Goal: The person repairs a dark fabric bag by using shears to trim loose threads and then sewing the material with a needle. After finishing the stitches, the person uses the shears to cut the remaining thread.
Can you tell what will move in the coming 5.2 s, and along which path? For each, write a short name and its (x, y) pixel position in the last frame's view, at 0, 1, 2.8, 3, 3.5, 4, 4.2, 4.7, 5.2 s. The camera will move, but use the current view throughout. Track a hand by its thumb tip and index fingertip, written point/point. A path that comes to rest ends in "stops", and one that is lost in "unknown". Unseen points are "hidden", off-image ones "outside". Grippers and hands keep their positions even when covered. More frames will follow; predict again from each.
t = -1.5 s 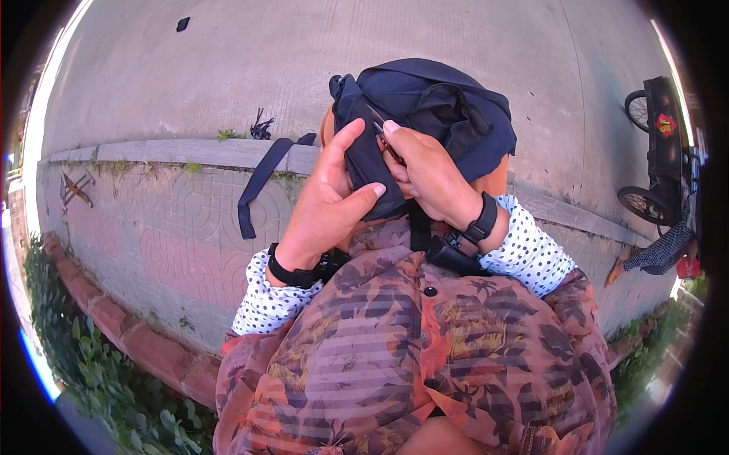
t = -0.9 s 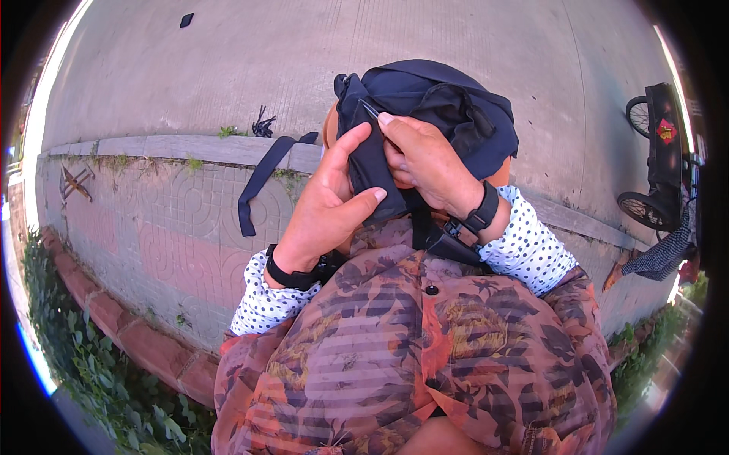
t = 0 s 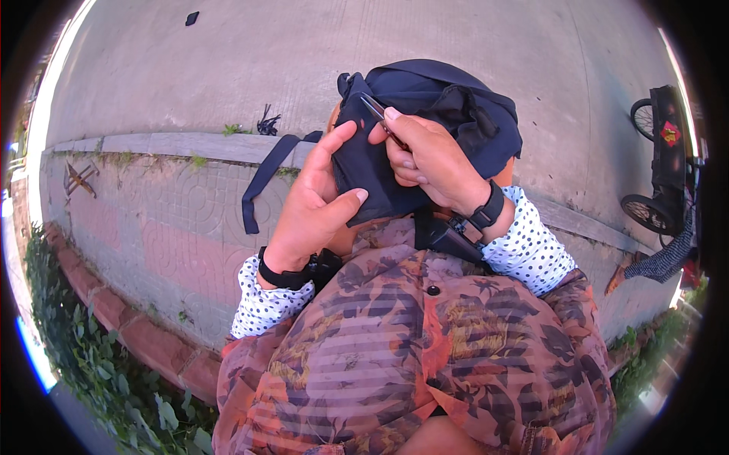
dark navy fabric bag: (425, 123) (437, 132) (458, 122) stops
small thread shears: (384, 119) (559, 136) (486, 160) (485, 160) (479, 169) (483, 171) (485, 177) (477, 171) (469, 182)
left hand: (365, 197)/(358, 126) (388, 143)/(396, 113) (444, 153)/(456, 147) (440, 152)/(453, 146) (442, 152)/(455, 146) stops
right hand: (391, 113)/(382, 140) (541, 142)/(541, 137) (496, 161)/(471, 176) (494, 163)/(470, 176) (489, 171)/(464, 185) (491, 173)/(470, 187) (494, 177)/(470, 191) (485, 174)/(466, 189) (480, 183)/(460, 197)

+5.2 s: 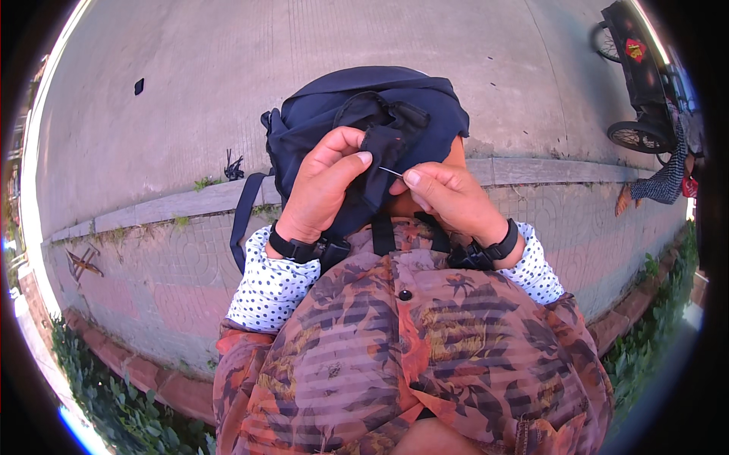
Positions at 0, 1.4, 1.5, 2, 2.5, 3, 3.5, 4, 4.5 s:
dark navy fabric bag: (367, 126) (383, 110) stops
small thread shears: (401, 176) (395, 139) (397, 139) (395, 140) (403, 135) (406, 133) (410, 134) stops
left hand: (364, 154)/(371, 142) (361, 152)/(367, 140) (360, 152)/(366, 140) (361, 151)/(364, 142) (371, 160)/(364, 135) (371, 168)/(372, 143) (373, 173)/(375, 138) stops
right hand: (411, 174)/(398, 193) (377, 153)/(378, 153) (377, 152)/(379, 154) (377, 155)/(378, 153) (383, 149)/(387, 151) (386, 148)/(388, 150) (390, 145)/(392, 146) (395, 145)/(395, 145) unknown

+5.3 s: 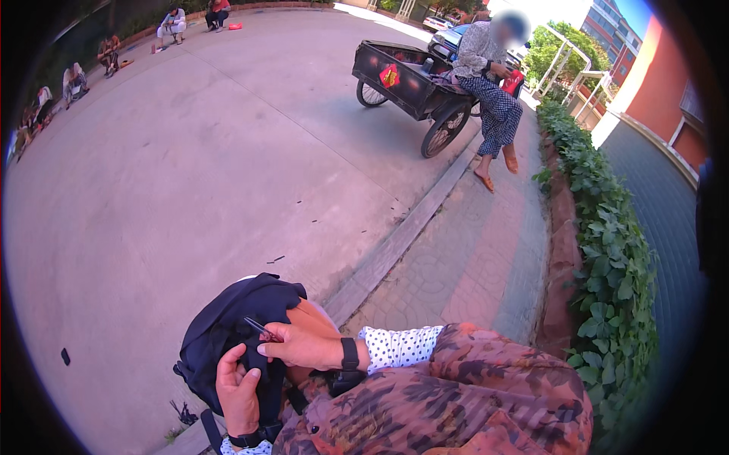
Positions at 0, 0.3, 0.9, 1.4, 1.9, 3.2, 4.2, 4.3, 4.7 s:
dark navy fabric bag: (235, 330) (236, 329) (228, 341) stops
small thread shears: (264, 332) (264, 330) (289, 328) (285, 354) (276, 353) (274, 349) (285, 350) (285, 354) (283, 357)
right hand: (259, 348)/(260, 347) (259, 346)/(260, 344) (286, 316)/(281, 342) (285, 347)/(291, 368) (278, 351)/(286, 370) (275, 344)/(280, 364) (286, 347)/(291, 366) (288, 350)/(292, 368) (286, 356)/(289, 369)

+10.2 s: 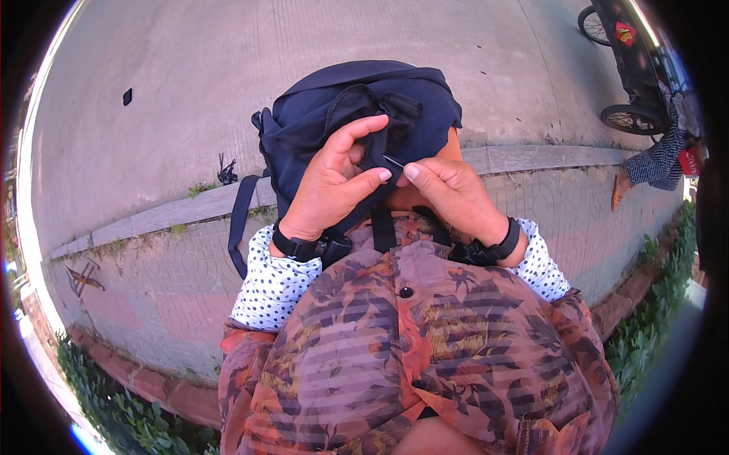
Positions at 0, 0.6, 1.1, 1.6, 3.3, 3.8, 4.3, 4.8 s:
small thread shears: (403, 167) (411, 178) (404, 175) (398, 173) (411, 132) (424, 125) (423, 128) (416, 132)
left hand: (385, 174)/(383, 120) (383, 173)/(382, 118) (384, 175)/(386, 119) (383, 175)/(388, 120) (379, 164)/(379, 118) (381, 166)/(386, 132) (377, 167)/(384, 139) (381, 162)/(380, 141)
right hand: (410, 173)/(400, 181) (419, 182)/(416, 185) (414, 180)/(413, 183) (408, 179)/(407, 179) (395, 150)/(399, 156) (406, 139)/(411, 145) (407, 141)/(411, 149) (401, 150)/(402, 155)

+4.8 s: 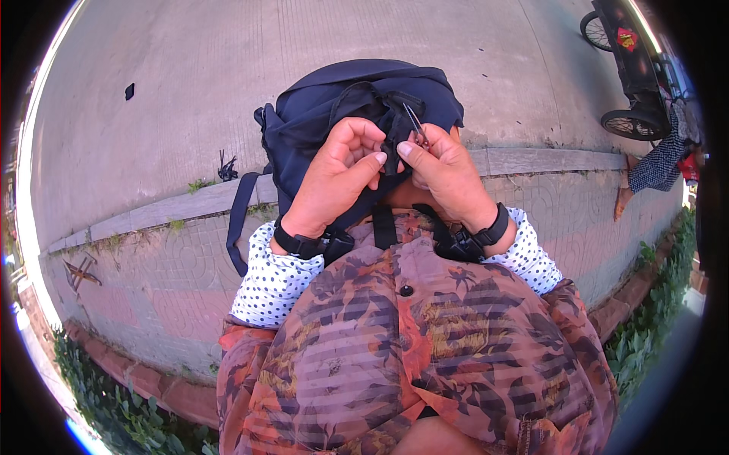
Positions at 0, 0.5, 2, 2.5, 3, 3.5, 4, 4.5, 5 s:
dark navy fabric bag: (361, 117) (361, 117) (362, 120) (363, 120) (362, 122) (361, 122) (364, 122) (361, 120) (379, 115)
small thread shears: (418, 130) (408, 160) (428, 134) (421, 168) (406, 166) (417, 172) (409, 164) (424, 165) (388, 168)
left hand: (383, 158)/(382, 138) (363, 132)/(376, 124) (377, 161)/(389, 139) (374, 160)/(388, 129) (379, 169)/(395, 137) (379, 169)/(395, 136) (383, 172)/(398, 137) (380, 169)/(394, 136) (367, 181)/(380, 146)
right hand: (403, 147)/(404, 153) (387, 180)/(392, 180) (415, 150)/(411, 152) (427, 166)/(414, 182) (414, 169)/(402, 183) (424, 174)/(414, 183) (417, 169)/(407, 179) (428, 170)/(417, 179) (399, 171)/(398, 188)

